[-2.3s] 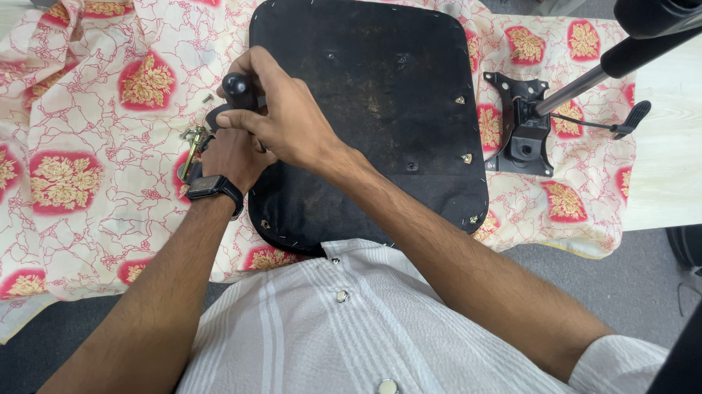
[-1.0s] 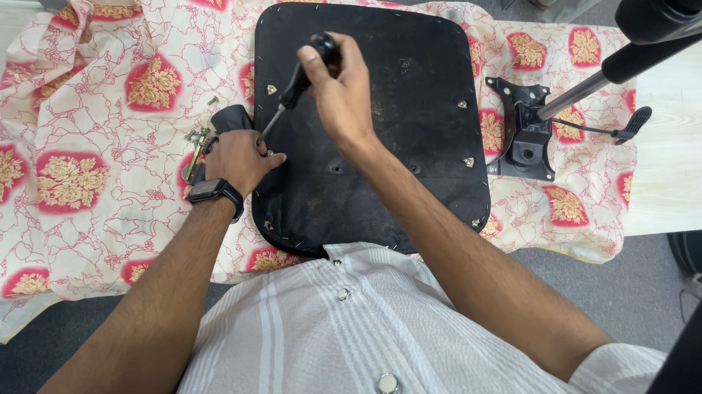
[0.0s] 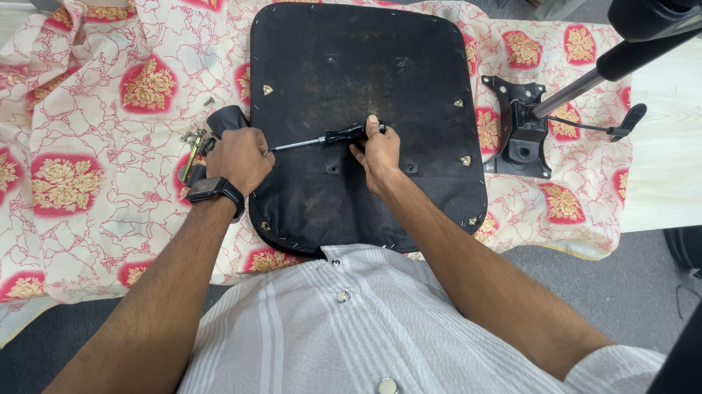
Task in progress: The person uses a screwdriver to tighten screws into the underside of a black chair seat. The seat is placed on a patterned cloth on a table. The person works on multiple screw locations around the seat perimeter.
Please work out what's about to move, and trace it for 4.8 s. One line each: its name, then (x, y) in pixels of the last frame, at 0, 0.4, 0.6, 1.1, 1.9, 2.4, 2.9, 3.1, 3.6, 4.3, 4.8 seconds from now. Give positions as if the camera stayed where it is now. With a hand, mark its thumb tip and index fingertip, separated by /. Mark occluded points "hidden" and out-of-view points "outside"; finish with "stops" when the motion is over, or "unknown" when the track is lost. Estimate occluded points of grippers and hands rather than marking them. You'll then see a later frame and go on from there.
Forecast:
left hand: (269, 158)/(262, 155) (271, 160)/(258, 148) (271, 160)/(258, 160) (273, 155)/(259, 158) (281, 157)/(256, 149) (278, 154)/(260, 160) (277, 150)/(262, 156) (285, 169)/(256, 151) (286, 159)/(260, 159) (277, 152)/(261, 156) (279, 154)/(263, 153)

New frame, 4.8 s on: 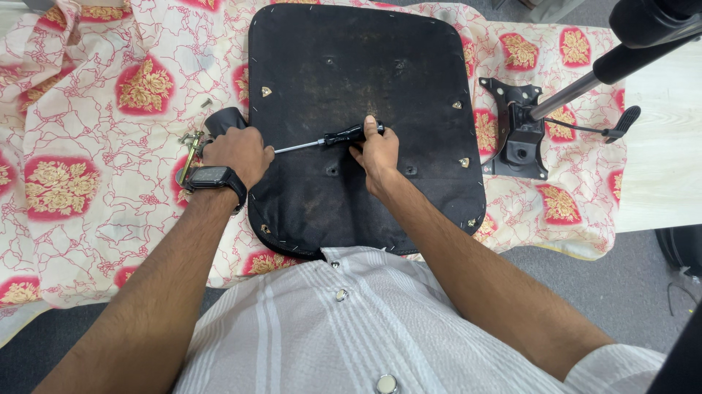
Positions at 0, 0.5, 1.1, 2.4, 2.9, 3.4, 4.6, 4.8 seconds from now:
left hand: (273, 153)/(256, 152) (272, 154)/(260, 155) (259, 161)/(256, 147) (270, 153)/(254, 155) (268, 149)/(255, 157) (271, 147)/(254, 152) (262, 157)/(255, 148) (263, 158)/(256, 152)

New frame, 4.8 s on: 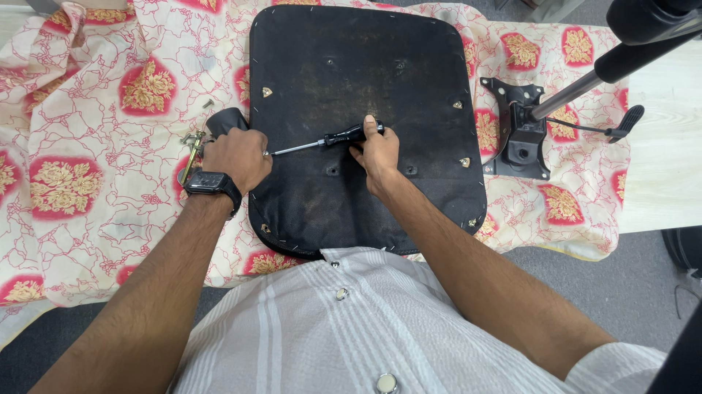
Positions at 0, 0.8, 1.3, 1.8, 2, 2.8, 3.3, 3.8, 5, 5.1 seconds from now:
black-handled screwdriver: (329, 140) (329, 141) (328, 141) (328, 140) (329, 140) (330, 143) (353, 153) (483, 204) (551, 233) (547, 233)
left hand: (266, 159)/(260, 153) (268, 145)/(255, 153) (211, 143)/(205, 149) (204, 164)/(198, 162) (205, 164)/(198, 160) (209, 163)/(197, 164) (273, 136)/(264, 143) (428, 205)/(426, 203) (479, 244)/(483, 235) (483, 243)/(487, 235)
right hand: (372, 120)/(362, 131) (371, 121)/(365, 131) (372, 121)/(367, 131) (372, 120)/(365, 132) (372, 120)/(365, 132) (373, 122)/(365, 134) (395, 126)/(386, 140) (533, 180)/(528, 181) (574, 217)/(589, 208) (571, 216)/(588, 207)

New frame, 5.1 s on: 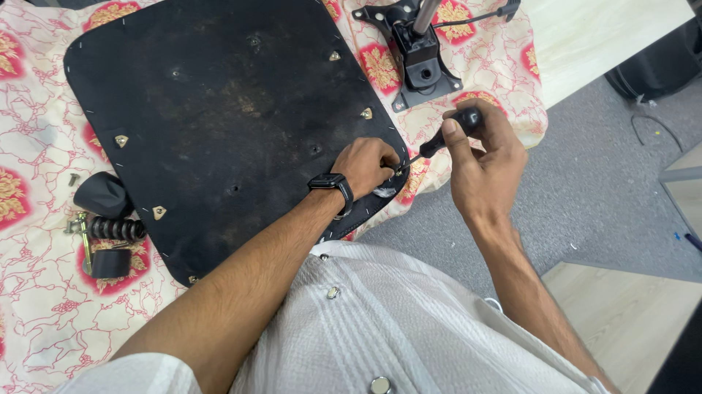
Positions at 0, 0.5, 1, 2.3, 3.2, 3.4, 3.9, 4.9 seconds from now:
black-handled screwdriver: (430, 148) (421, 145) (417, 146) (399, 142) (404, 204) (406, 182) (387, 173) (389, 171)
small metal screw: (397, 173) hidden hidden hidden hidden hidden hidden (384, 211)
left hand: (391, 172)/(395, 161) (397, 174)/(395, 166) (396, 176)/(393, 169) (393, 179)/(386, 177) (390, 187)/(377, 162) (388, 194)/(377, 182) (385, 196)/(383, 183) (392, 188)/(387, 164)
right hand: (446, 122)/(462, 105) (432, 125)/(439, 114) (410, 127)/(433, 124) (386, 120)/(403, 118) (398, 225)/(395, 206) (389, 194)/(388, 165) (399, 187)/(378, 169) (387, 172)/(388, 138)

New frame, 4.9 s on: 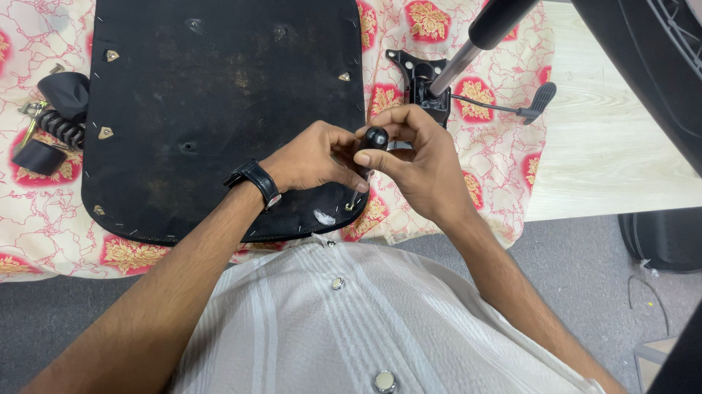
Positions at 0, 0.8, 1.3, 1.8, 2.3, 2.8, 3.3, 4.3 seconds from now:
left hand: (364, 186)/(368, 165) (372, 179)/(373, 160) (373, 184)/(379, 154) (374, 183)/(377, 159) (376, 182)/(380, 160) (381, 182)/(381, 156) (380, 183)/(377, 169) (373, 187)/(370, 167)
right hand: (360, 155)/(372, 125) (368, 145)/(372, 121) (365, 149)/(370, 118) (366, 149)/(369, 119) (365, 149)/(370, 118) (372, 146)/(377, 117) (366, 149)/(371, 116) (364, 150)/(371, 120)

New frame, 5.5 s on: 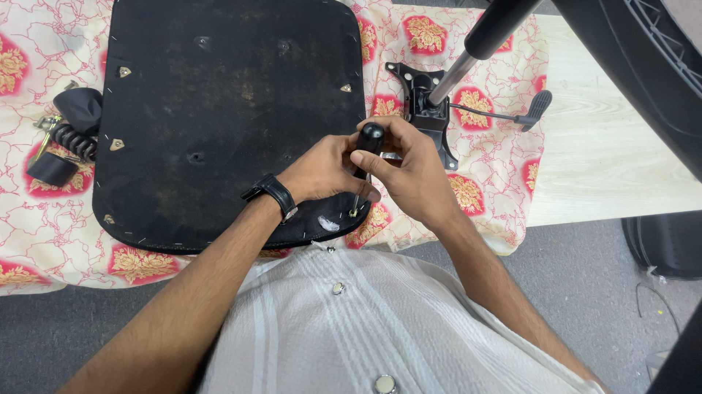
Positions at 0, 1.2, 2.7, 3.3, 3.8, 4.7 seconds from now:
left hand: (373, 198)/(372, 169) (378, 183)/(373, 174) (375, 188)/(372, 172) (376, 183)/(373, 174) (374, 185)/(372, 175) (376, 189)/(374, 175)

